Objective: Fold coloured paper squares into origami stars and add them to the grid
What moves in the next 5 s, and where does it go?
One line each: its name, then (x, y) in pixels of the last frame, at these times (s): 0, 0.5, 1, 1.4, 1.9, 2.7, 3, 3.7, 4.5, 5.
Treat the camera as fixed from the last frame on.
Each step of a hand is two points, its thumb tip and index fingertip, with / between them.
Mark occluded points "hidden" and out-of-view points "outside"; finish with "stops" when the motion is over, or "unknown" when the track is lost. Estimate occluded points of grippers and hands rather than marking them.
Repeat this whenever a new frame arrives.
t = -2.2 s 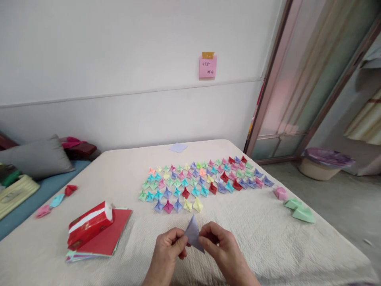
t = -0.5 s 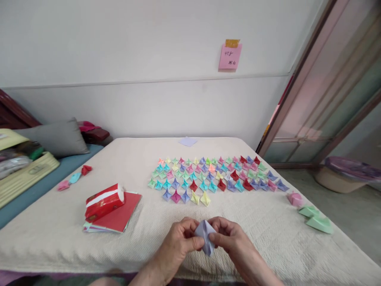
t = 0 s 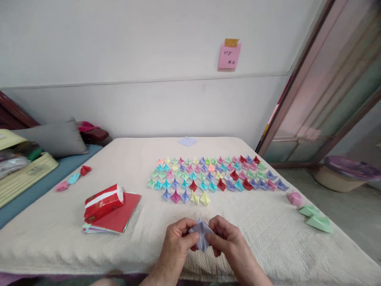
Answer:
lavender folded origami paper: (202, 234) (205, 233) (206, 231) (205, 230) (204, 231) (202, 229) (201, 227) (208, 238) (203, 235) (205, 237)
left hand: (201, 233)/(204, 232) (199, 237)/(204, 245) (203, 241)/(202, 242) (201, 238)/(201, 245) (200, 228)/(197, 220) (201, 230)/(191, 213) (195, 223)/(191, 226) (202, 240)/(201, 234) (204, 234)/(204, 235) (200, 236)/(202, 241)
right hand: (204, 233)/(213, 237) (212, 237)/(213, 240) (212, 234)/(209, 229) (207, 229)/(209, 237) (208, 228)/(211, 240) (207, 231)/(216, 241) (203, 233)/(210, 244) (209, 243)/(206, 227) (206, 234)/(212, 237) (212, 238)/(211, 242)

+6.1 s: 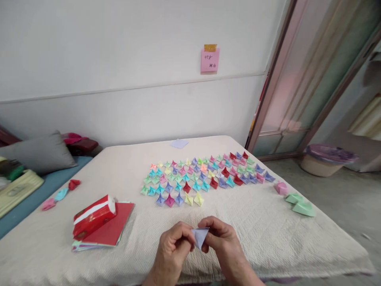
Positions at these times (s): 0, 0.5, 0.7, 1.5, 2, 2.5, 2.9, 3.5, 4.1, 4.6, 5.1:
lavender folded origami paper: (199, 237) (194, 233) (193, 234) (196, 240) (192, 233) (197, 234) (195, 238) (195, 232) (192, 229) (190, 229) (194, 234)
left hand: (192, 239)/(196, 249) (192, 235)/(184, 235) (192, 235)/(186, 231) (197, 243)/(198, 240) (196, 236)/(194, 238) (193, 228)/(194, 236) (196, 229)/(194, 239) (194, 230)/(191, 224) (190, 226)/(189, 220) (193, 232)/(190, 215) (187, 238)/(194, 219)
right hand: (202, 236)/(201, 231) (200, 227)/(199, 230) (201, 230)/(199, 235) (207, 236)/(208, 246) (196, 232)/(198, 237) (199, 226)/(202, 237) (198, 229)/(202, 240) (200, 222)/(204, 236) (202, 231)/(198, 224) (204, 231)/(198, 231) (204, 235)/(202, 235)

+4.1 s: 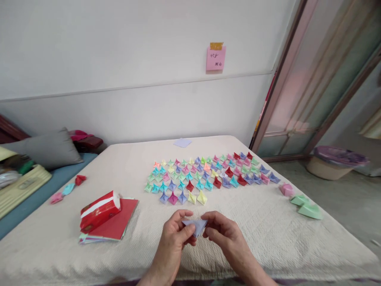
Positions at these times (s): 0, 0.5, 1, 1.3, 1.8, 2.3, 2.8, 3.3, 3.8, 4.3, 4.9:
lavender folded origami paper: (196, 226) (194, 227) (198, 231) (200, 232) (200, 232) (202, 233) (202, 237) (202, 235) (199, 233) (200, 233) (200, 229)
left hand: (195, 223)/(193, 217) (198, 229)/(194, 213) (191, 235)/(198, 216) (191, 235)/(199, 216) (193, 238)/(202, 217) (200, 228)/(203, 224) (203, 236)/(202, 237) (200, 235)/(196, 234) (200, 237)/(199, 236) (198, 235)/(198, 233) (194, 230)/(199, 230)
right hand: (206, 228)/(202, 221) (208, 229)/(202, 229) (209, 232)/(206, 232) (208, 236)/(208, 237) (205, 234)/(204, 241) (203, 230)/(206, 235) (201, 234)/(204, 238) (203, 235)/(208, 236) (198, 233)/(203, 235) (200, 231)/(205, 234) (205, 233)/(205, 235)

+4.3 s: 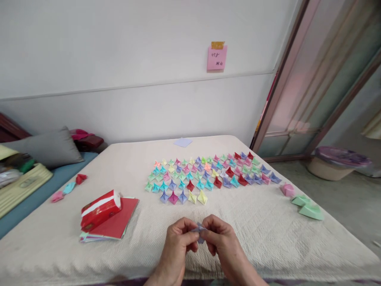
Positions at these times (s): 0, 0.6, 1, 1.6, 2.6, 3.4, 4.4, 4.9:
left hand: (198, 234)/(198, 232) (194, 230)/(199, 230) (203, 232)/(202, 232) (195, 224)/(193, 217) (196, 223)/(193, 216) (196, 222)/(201, 222) (197, 235)/(198, 236) (198, 235)/(198, 232)
right hand: (201, 231)/(206, 234) (205, 233)/(205, 235) (205, 232)/(205, 233) (203, 231)/(203, 228) (201, 235)/(209, 230) (203, 231)/(203, 234) (205, 236)/(206, 238) (208, 237)/(202, 239)

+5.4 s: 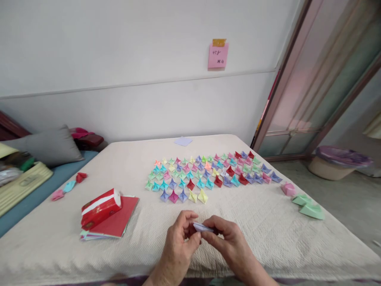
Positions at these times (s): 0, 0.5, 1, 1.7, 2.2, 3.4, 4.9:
lavender folded origami paper: (202, 228) (201, 237) (199, 231) (197, 230) (196, 222) (199, 225) (195, 220)
left hand: (201, 231)/(199, 218) (203, 229)/(201, 239) (195, 219)/(195, 229) (200, 234)/(194, 218) (194, 221)/(197, 210) (198, 228)/(201, 225) (185, 214)/(185, 212)
right hand: (201, 230)/(201, 235) (203, 235)/(210, 248) (201, 229)/(206, 239) (202, 233)/(209, 245) (201, 220)/(202, 236) (207, 231)/(202, 229) (207, 223)/(211, 231)

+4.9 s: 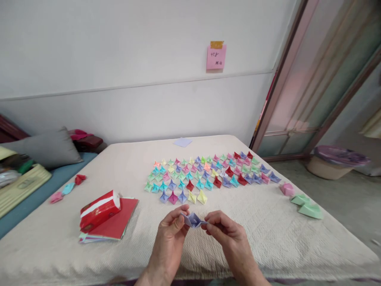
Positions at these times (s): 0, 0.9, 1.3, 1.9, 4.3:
lavender folded origami paper: (194, 221) (195, 224) (193, 226) (212, 199) (211, 196)
left hand: (183, 215)/(183, 213) (190, 216)/(190, 209) (187, 213)/(189, 209) (196, 225)/(195, 220) (197, 233)/(200, 229)
right hand: (206, 224)/(210, 232) (207, 230)/(200, 236) (205, 230)/(201, 238) (223, 203)/(219, 205) (215, 200)/(214, 205)

